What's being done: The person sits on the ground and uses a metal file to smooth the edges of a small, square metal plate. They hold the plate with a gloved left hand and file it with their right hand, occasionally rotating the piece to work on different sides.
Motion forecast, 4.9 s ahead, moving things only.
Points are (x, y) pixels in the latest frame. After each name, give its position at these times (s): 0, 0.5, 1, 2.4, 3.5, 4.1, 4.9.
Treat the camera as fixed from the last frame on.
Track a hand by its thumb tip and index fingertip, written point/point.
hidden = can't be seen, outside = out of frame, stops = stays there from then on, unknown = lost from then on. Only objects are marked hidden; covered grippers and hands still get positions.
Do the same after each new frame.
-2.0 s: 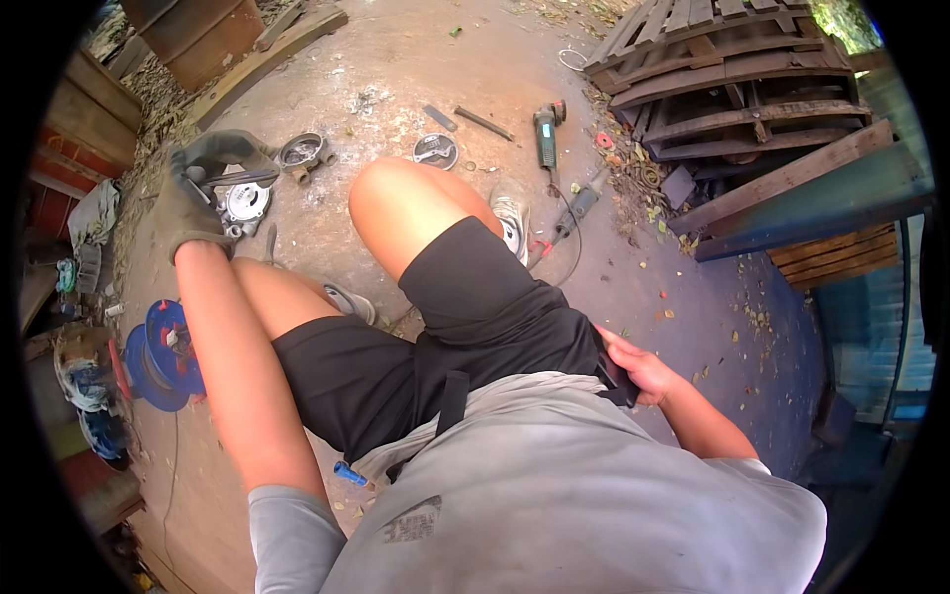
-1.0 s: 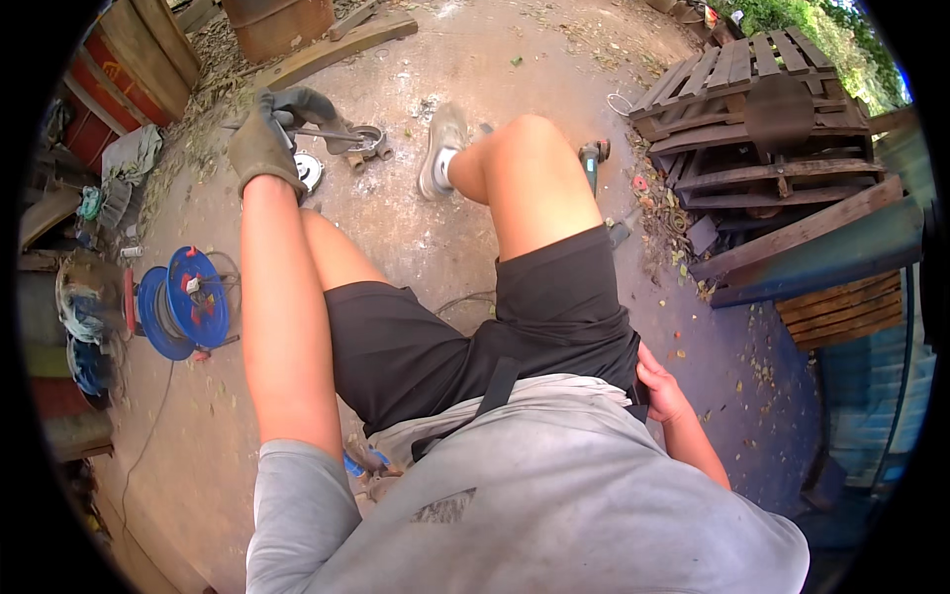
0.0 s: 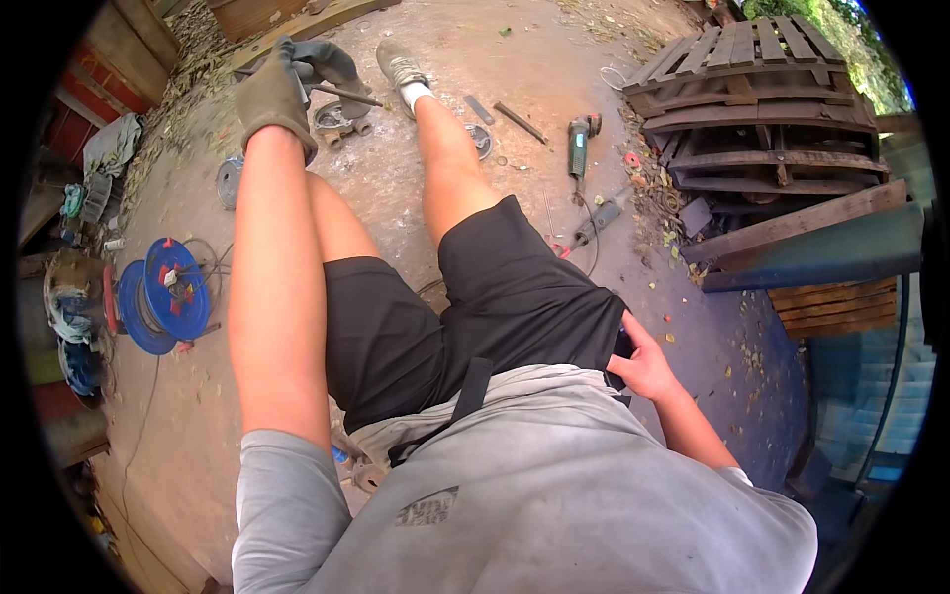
dark metal scissors: (327, 89) (334, 87) (341, 86) (334, 91) (295, 94) (324, 89) (330, 73)
loose grey work glove: (330, 64) (340, 62) (345, 58) (344, 60) (316, 58) (356, 59) (370, 35)
left hand: (291, 37)/(302, 63) (301, 30)/(310, 56) (310, 35)/(320, 52) (310, 32)/(318, 48) (263, 38)/(274, 50) (299, 31)/(304, 43) (308, 9)/(318, 17)
right hand: (601, 349)/(607, 304) (606, 334)/(592, 309) (615, 341)/(606, 325) (609, 343)/(614, 319) (629, 324)/(612, 333) (615, 360)/(609, 347) (625, 315)/(618, 315)

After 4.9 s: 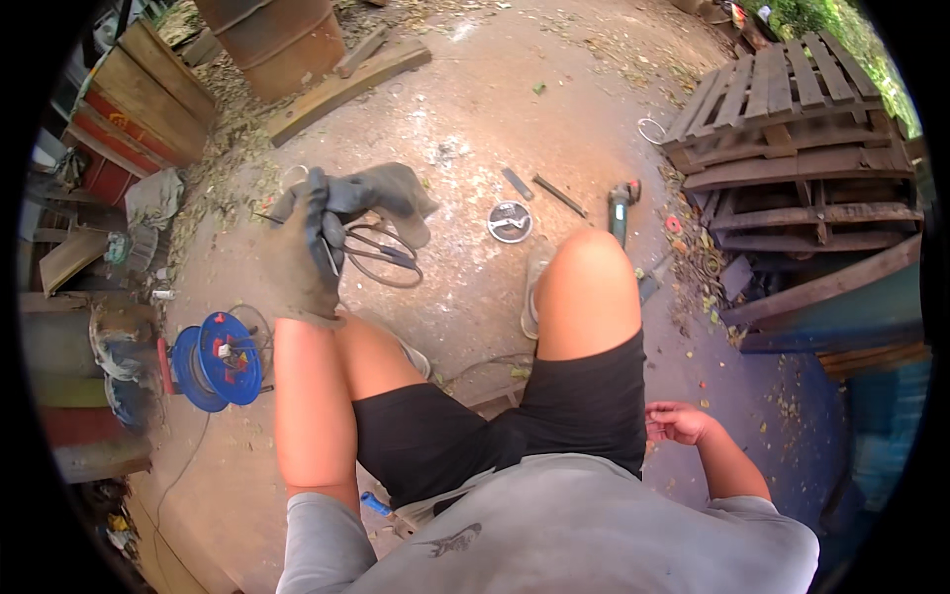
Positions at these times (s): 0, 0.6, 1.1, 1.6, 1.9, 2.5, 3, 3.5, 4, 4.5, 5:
dark metal scissors: (350, 242) (414, 203) (609, 256) hidden hidden hidden hidden hidden hidden hidden hidden
loose grey work glove: (383, 193) (460, 152) (364, 139) (372, 148) (350, 174) (353, 165) (363, 154) (354, 159) (345, 169) (332, 162) (395, 129)
left hand: (313, 170)/(326, 174) (407, 131)/(412, 146) (304, 138)/(315, 144) (303, 133)/(315, 149) (294, 135)/(310, 147) (296, 133)/(318, 147) (308, 127)/(316, 137) (299, 136)/(316, 151) (293, 142)/(298, 155) (284, 144)/(296, 148) (347, 107)/(357, 116)
right hand: (649, 409)/(644, 407) (436, 234)/(435, 207) (590, 273)/(595, 272) (612, 303)/(611, 297) (597, 287)/(593, 280) (582, 292)/(581, 287) (578, 286)/(577, 282) (579, 287)/(579, 283) (584, 282)/(584, 278) (581, 271)/(581, 268) (588, 267)/(588, 264)

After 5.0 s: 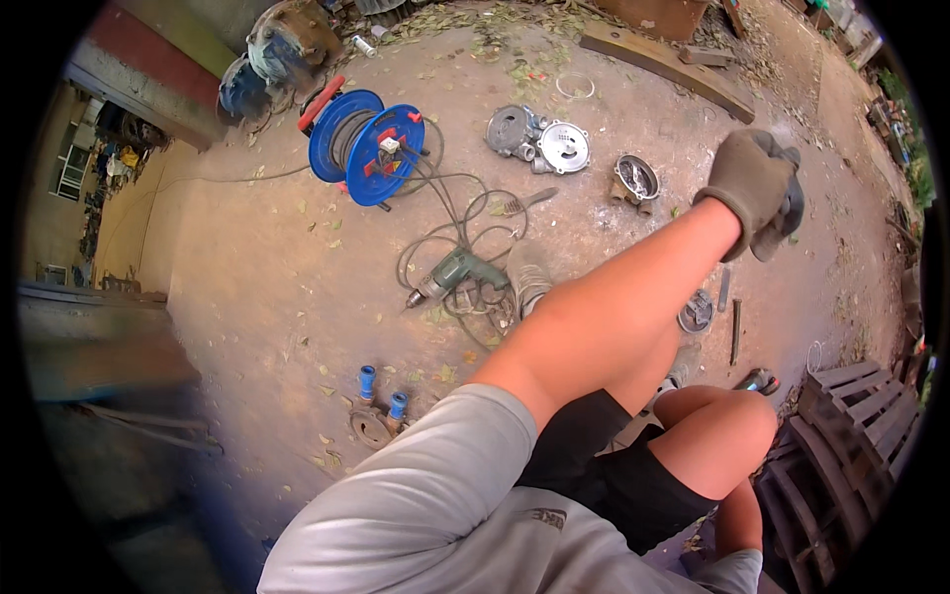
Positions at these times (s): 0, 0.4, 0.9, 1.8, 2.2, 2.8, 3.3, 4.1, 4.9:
dark metal scissors: hidden hidden hidden hidden (791, 326) (763, 302) (746, 300) (717, 298) (693, 368)
loose grey work glove: (781, 211) (510, 201) (456, 280) hidden hidden hidden hidden hidden hidden
small white square plate with holes: hidden hidden hidden hidden hidden (732, 271) (715, 277) (710, 271) (706, 271)
left hand: (786, 158)/(779, 170) (483, 216)/(490, 221) (423, 290)/(425, 307) (697, 137)/(692, 151) (775, 213)/(761, 226) (745, 246)/(740, 266) (721, 272)/(718, 273) (715, 268)/(709, 267) (710, 265)/(708, 267)
right hand: (709, 409)/(709, 406) (704, 418)/(704, 416) (696, 419)/(697, 417) (694, 444)/(698, 447) (782, 329)/(778, 349) (758, 289)/(747, 298) (741, 315)/(743, 321) (715, 321)/(720, 321) (707, 377)/(707, 375)

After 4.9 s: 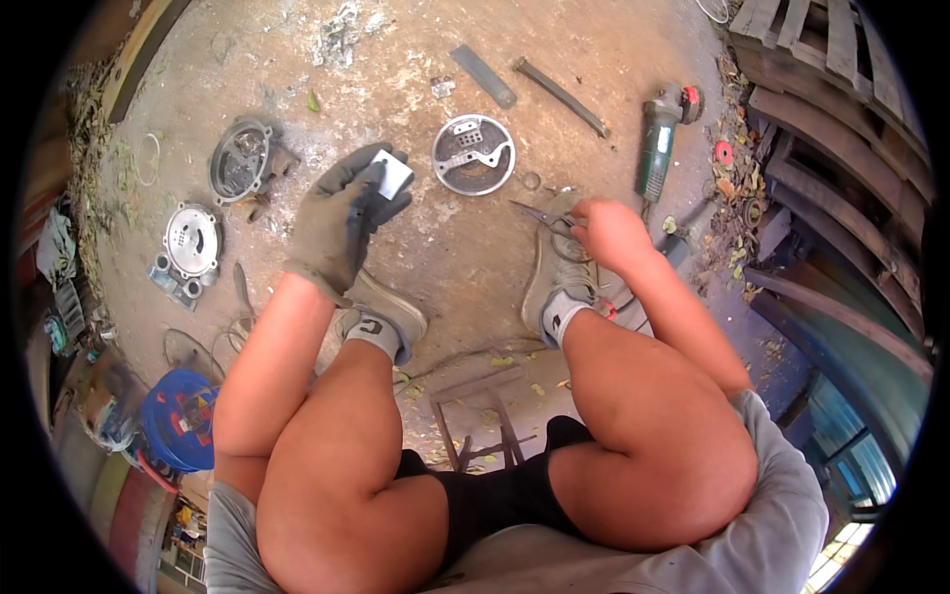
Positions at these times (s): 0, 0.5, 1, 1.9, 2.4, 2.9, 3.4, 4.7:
small white square plate with holes: (390, 174) (464, 163) (532, 157) (483, 169) (472, 206) (461, 199) (447, 201) (467, 211)
left hand: (378, 170)/(391, 153) (420, 156)/(479, 153) (377, 155)/(430, 162) (433, 169)/(447, 166) (452, 190)/(454, 189) (441, 190)/(442, 190) (419, 189)/(427, 181) (459, 217)/(456, 222)
right hand: (578, 227)/(579, 215) (455, 115)/(465, 82) (541, 104)/(520, 128) (489, 167)/(467, 154) (475, 188)/(489, 218) (459, 192)/(468, 194) (440, 224)/(441, 225) (482, 167)/(481, 173)

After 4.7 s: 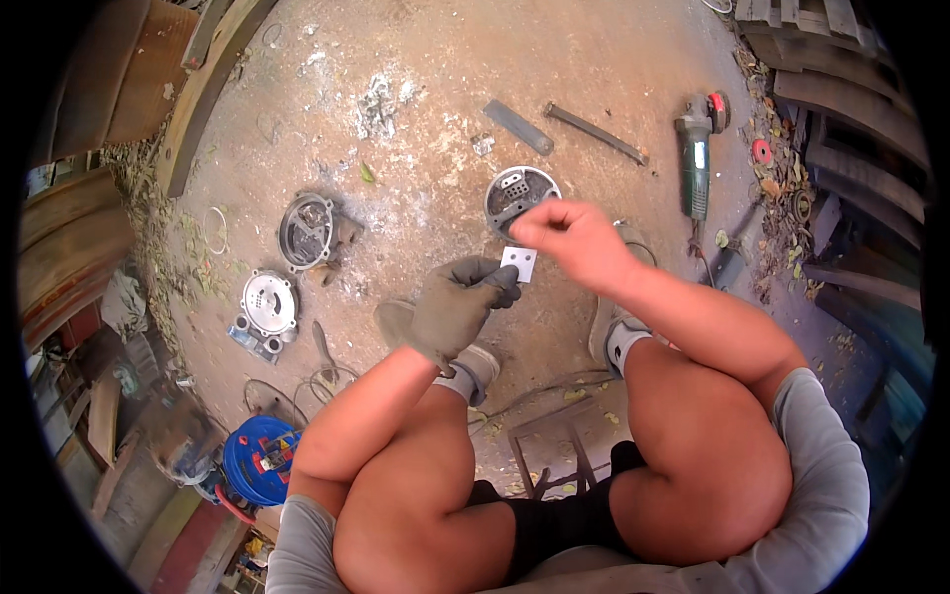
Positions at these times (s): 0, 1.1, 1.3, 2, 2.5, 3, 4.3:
dark metal scissors: (635, 252) (588, 182) (543, 141) (520, 156) stops
small white square plate with holes: (518, 264) (503, 203) (506, 187) (515, 184) stops
left hand: (511, 272)/(510, 275) (494, 211)/(500, 213) (502, 199)/(510, 199) (516, 199)/(521, 205) (507, 213)/(496, 182) (503, 212)/(499, 187) (498, 213)/(498, 189)
right hand: (525, 224)/(525, 228) (591, 213)/(602, 200) (545, 177)/(567, 164) (528, 187)/(543, 170) stops

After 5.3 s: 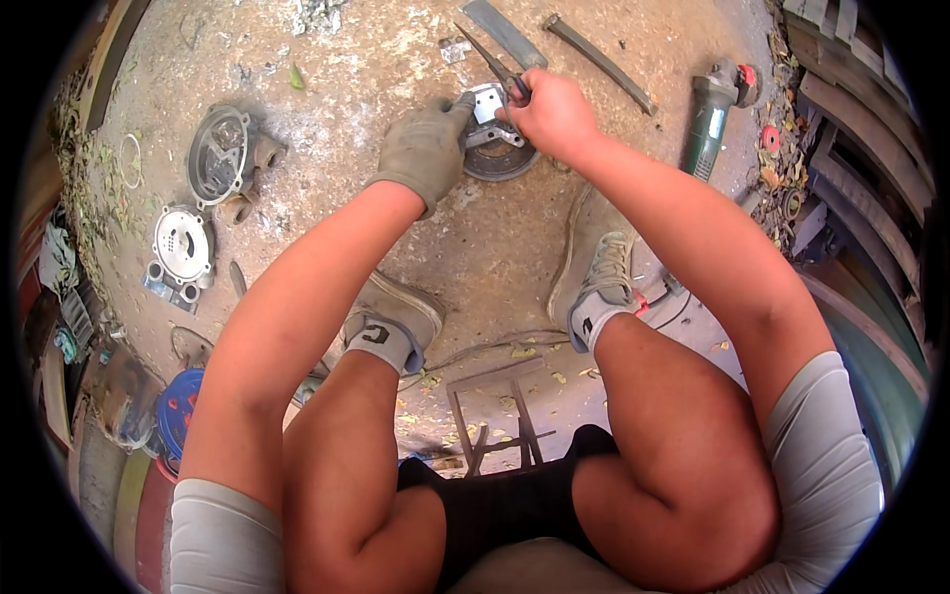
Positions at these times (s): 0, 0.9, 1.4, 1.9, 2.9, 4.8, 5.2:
dark metal scissors: (506, 77) (498, 76) (497, 75) (484, 94) hidden hidden outside
small white square plate with holes: (487, 104) (483, 106) (485, 107) (482, 111) outside outside hidden
left hand: (454, 137)/(463, 109) (461, 139)/(466, 105) (478, 130)/(464, 113) (493, 131)/(477, 117) unknown
right hand: (502, 113)/(527, 103) (497, 111)/(513, 96) (499, 111)/(513, 98) (499, 113)/(509, 102) outside outside outside

